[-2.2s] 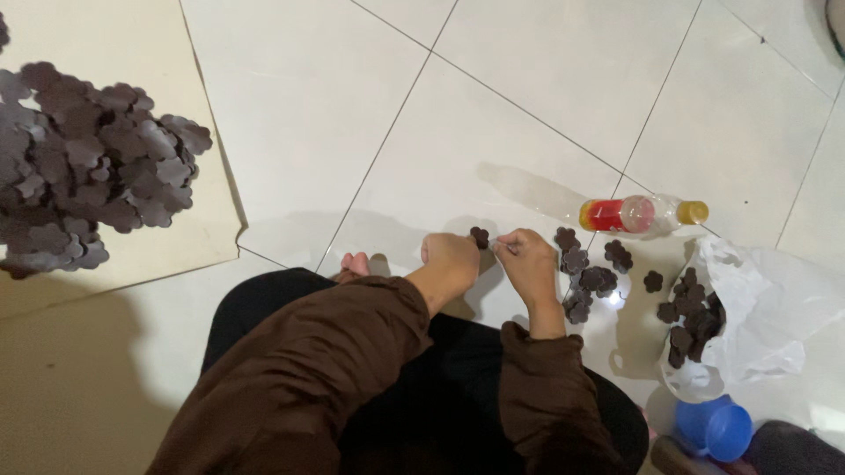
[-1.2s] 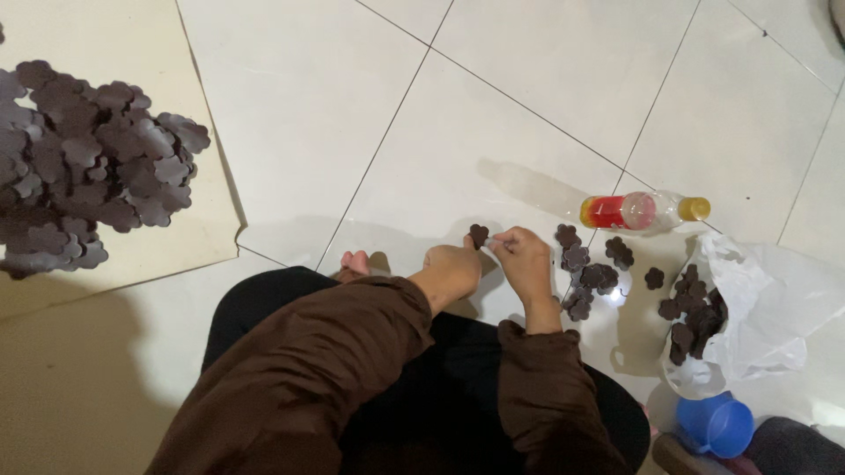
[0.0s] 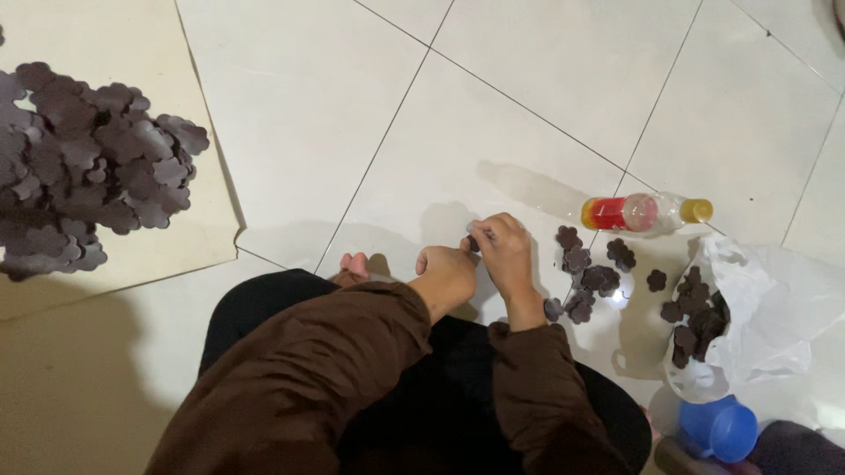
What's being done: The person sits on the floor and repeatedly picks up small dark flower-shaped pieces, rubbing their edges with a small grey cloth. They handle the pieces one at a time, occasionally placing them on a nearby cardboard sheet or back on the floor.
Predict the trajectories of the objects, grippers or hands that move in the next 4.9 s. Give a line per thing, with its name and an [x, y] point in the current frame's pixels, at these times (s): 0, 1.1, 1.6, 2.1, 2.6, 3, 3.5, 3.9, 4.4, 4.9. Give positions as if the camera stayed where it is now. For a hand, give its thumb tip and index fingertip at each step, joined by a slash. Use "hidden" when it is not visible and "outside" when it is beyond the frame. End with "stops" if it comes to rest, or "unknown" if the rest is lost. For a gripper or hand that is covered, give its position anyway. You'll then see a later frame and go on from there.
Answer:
small grey cloth: [475, 228] [539, 224] [484, 233] [482, 234] [487, 230] [485, 224] [483, 225] [546, 228] [533, 231] [500, 226]
dark flower-shaped piece: [474, 241] [474, 229] [474, 229] [473, 229] [474, 230] [474, 228] [474, 228] [479, 230] [485, 232] [491, 234]
left hand: [448, 289]/[465, 245] [447, 278]/[464, 227] [446, 277]/[465, 224] [445, 282]/[465, 226] [448, 279]/[465, 223] [445, 284]/[466, 224] [451, 271]/[456, 256] [465, 230]/[474, 210] [481, 232]/[484, 225] [464, 255]/[463, 253]
right hand: [474, 229]/[478, 226] [536, 224]/[543, 223] [487, 234]/[491, 231] [482, 238]/[488, 233] [487, 233]/[492, 230] [487, 228]/[492, 223] [483, 224]/[486, 219] [547, 227]/[551, 227] [531, 228]/[537, 228] [503, 229]/[504, 226]

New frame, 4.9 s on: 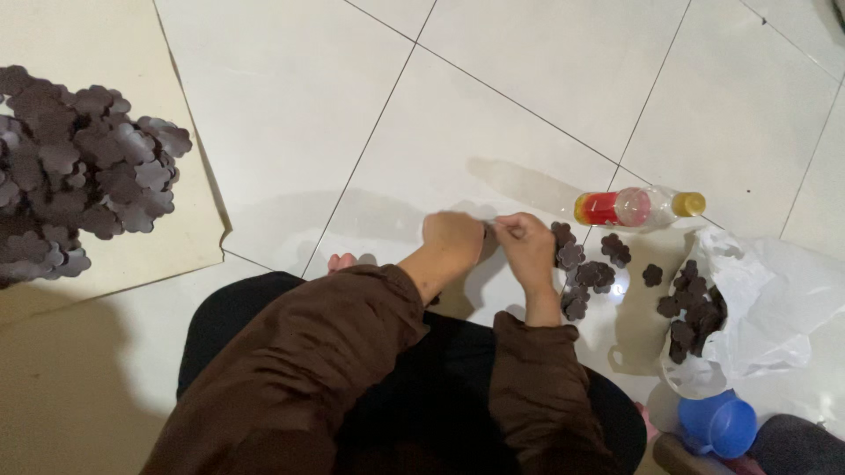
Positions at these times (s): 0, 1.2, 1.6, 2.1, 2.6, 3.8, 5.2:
small grey cloth: [491, 223] hidden [480, 232] [484, 240] [484, 239] stops
left hand: [455, 253]/[454, 251] [434, 309]/[450, 275] [438, 305]/[443, 280] [452, 270]/[449, 257] [435, 261]/[447, 249] [440, 260]/[444, 256] [445, 291]/[452, 273]
right hand: [494, 226]/[495, 223] [469, 226]/[471, 227] [478, 230]/[484, 228] [482, 238]/[489, 235] [477, 238]/[483, 239] [477, 240]/[483, 238] [483, 232]/[489, 231]

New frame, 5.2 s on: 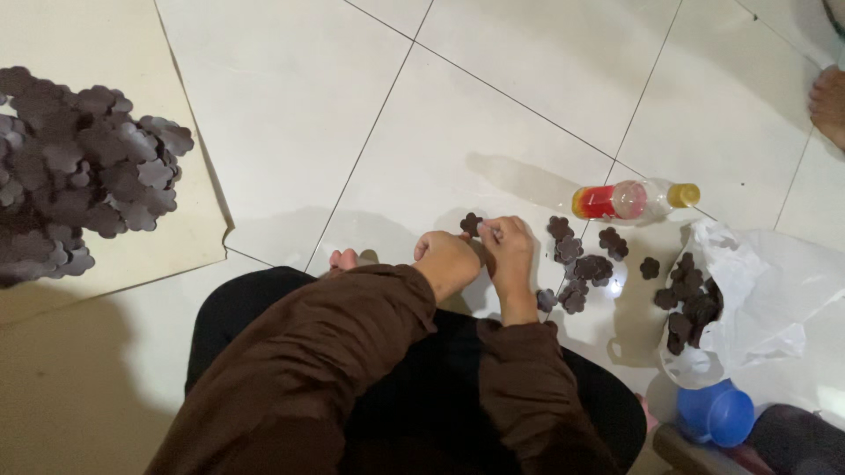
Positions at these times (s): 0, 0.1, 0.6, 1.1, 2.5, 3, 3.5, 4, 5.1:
small grey cloth: [486, 228] [487, 224] [482, 239] [485, 231] [487, 209] [482, 213] [520, 207] [579, 259] [617, 322]
left hand: [445, 286]/[452, 268] [442, 286]/[454, 264] [445, 283]/[451, 264] [444, 284]/[458, 251] [438, 288]/[461, 248] [444, 279]/[450, 262] [459, 226]/[468, 198] [458, 244]/[465, 221] unknown
right hand: [482, 227]/[488, 225] [485, 224]/[491, 222] [479, 233]/[484, 234] [484, 227]/[491, 226] [483, 208]/[488, 209] [484, 212]/[488, 211] [519, 206]/[528, 204] [581, 266]/[593, 258] [618, 316]/[629, 311]

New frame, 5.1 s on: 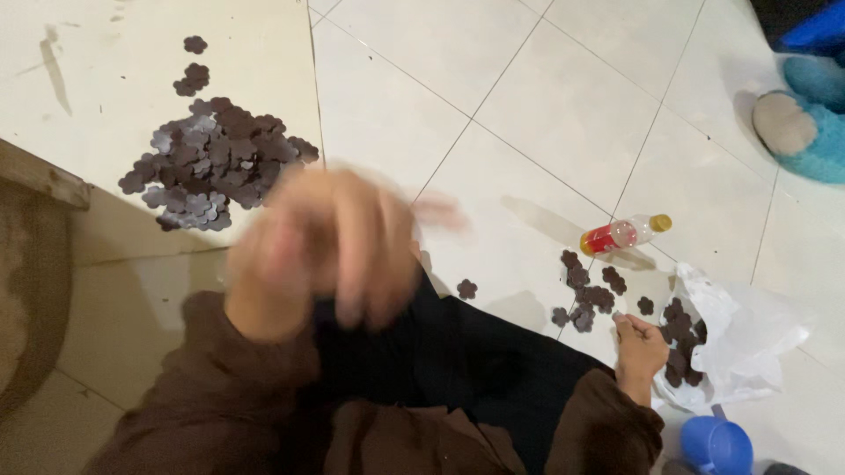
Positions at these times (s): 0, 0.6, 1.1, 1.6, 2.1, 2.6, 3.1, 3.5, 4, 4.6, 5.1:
small grey cloth: [618, 318] [616, 319] [588, 296] [563, 276] [558, 263] [552, 264] [515, 244] [516, 239] [515, 244] [518, 254] [513, 256]
dark flower-shaped piece: [466, 289] [466, 289] [466, 289] [466, 289] [491, 272] [516, 254] [501, 250] stops
right hand: [618, 311]/[627, 311] [615, 311]/[624, 311] [604, 300]/[611, 301] [558, 271]/[565, 268] [555, 261]/[560, 260] [549, 263]/[555, 262] [516, 243]/[519, 238] [513, 242]/[518, 241] [515, 244]/[520, 244] [517, 251]/[521, 251] [514, 254]/[519, 252]

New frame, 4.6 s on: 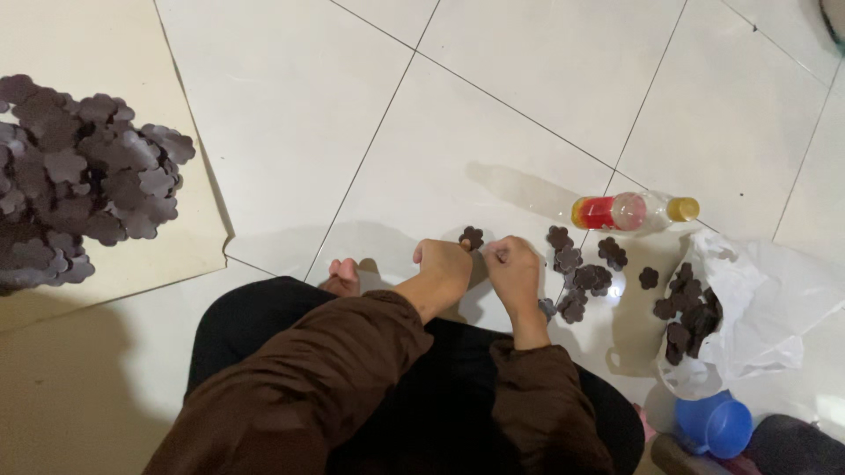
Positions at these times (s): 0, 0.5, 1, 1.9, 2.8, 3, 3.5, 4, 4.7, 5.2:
small grey cloth: [490, 251] [484, 251] [485, 226] [466, 237] [477, 235] [481, 243] [495, 232] [487, 249] [481, 245] hidden
left hand: [444, 286]/[449, 265] [445, 290]/[459, 245] [446, 286]/[459, 243] [442, 293]/[453, 263] [445, 293]/[463, 234] [444, 296]/[464, 236] [447, 289]/[464, 236] [451, 278]/[459, 239] [450, 269]/[447, 257] [445, 274]/[446, 256]
right hand: [488, 246]/[493, 246] [486, 249]/[491, 245] [482, 226]/[486, 224] [469, 227]/[473, 223] [479, 237]/[485, 234] [483, 242]/[489, 240] [494, 228]/[499, 227] [488, 249]/[490, 246] [480, 243]/[486, 243] [473, 257]/[478, 254]

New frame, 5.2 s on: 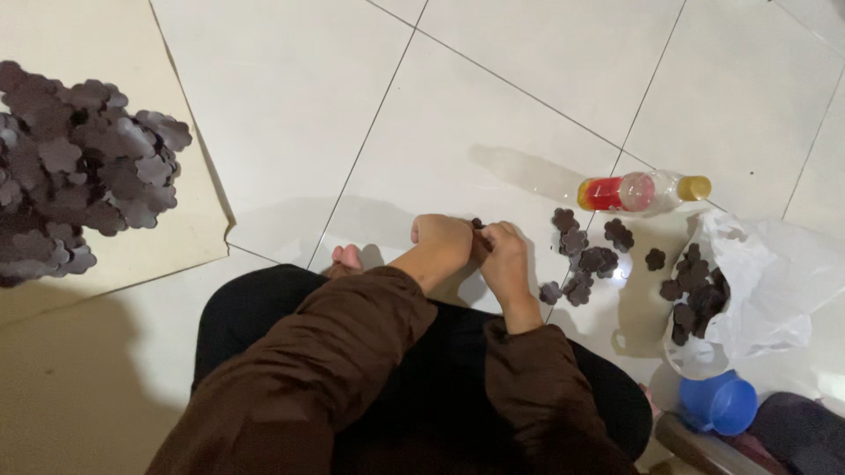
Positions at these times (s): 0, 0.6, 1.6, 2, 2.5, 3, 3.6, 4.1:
small grey cloth: hidden hidden hidden [500, 228] [518, 228] [549, 229] [499, 237] hidden
dark flower-shaped piece: [477, 226] [476, 225] [478, 224] [480, 233] hidden hidden [493, 236] [489, 240]
left hand: [449, 259]/[450, 240] [449, 258]/[451, 240] [448, 252]/[452, 238] [462, 236]/[464, 239] [473, 236]/[472, 237] [487, 233]/[490, 232] [461, 286]/[473, 264] [453, 293]/[466, 265]
right hand: [477, 241]/[482, 238] [483, 235]/[488, 233] [484, 231]/[489, 230] [492, 235]/[493, 229] [518, 234]/[522, 231] [552, 235]/[555, 229] [497, 242]/[503, 239] [493, 232]/[497, 228]

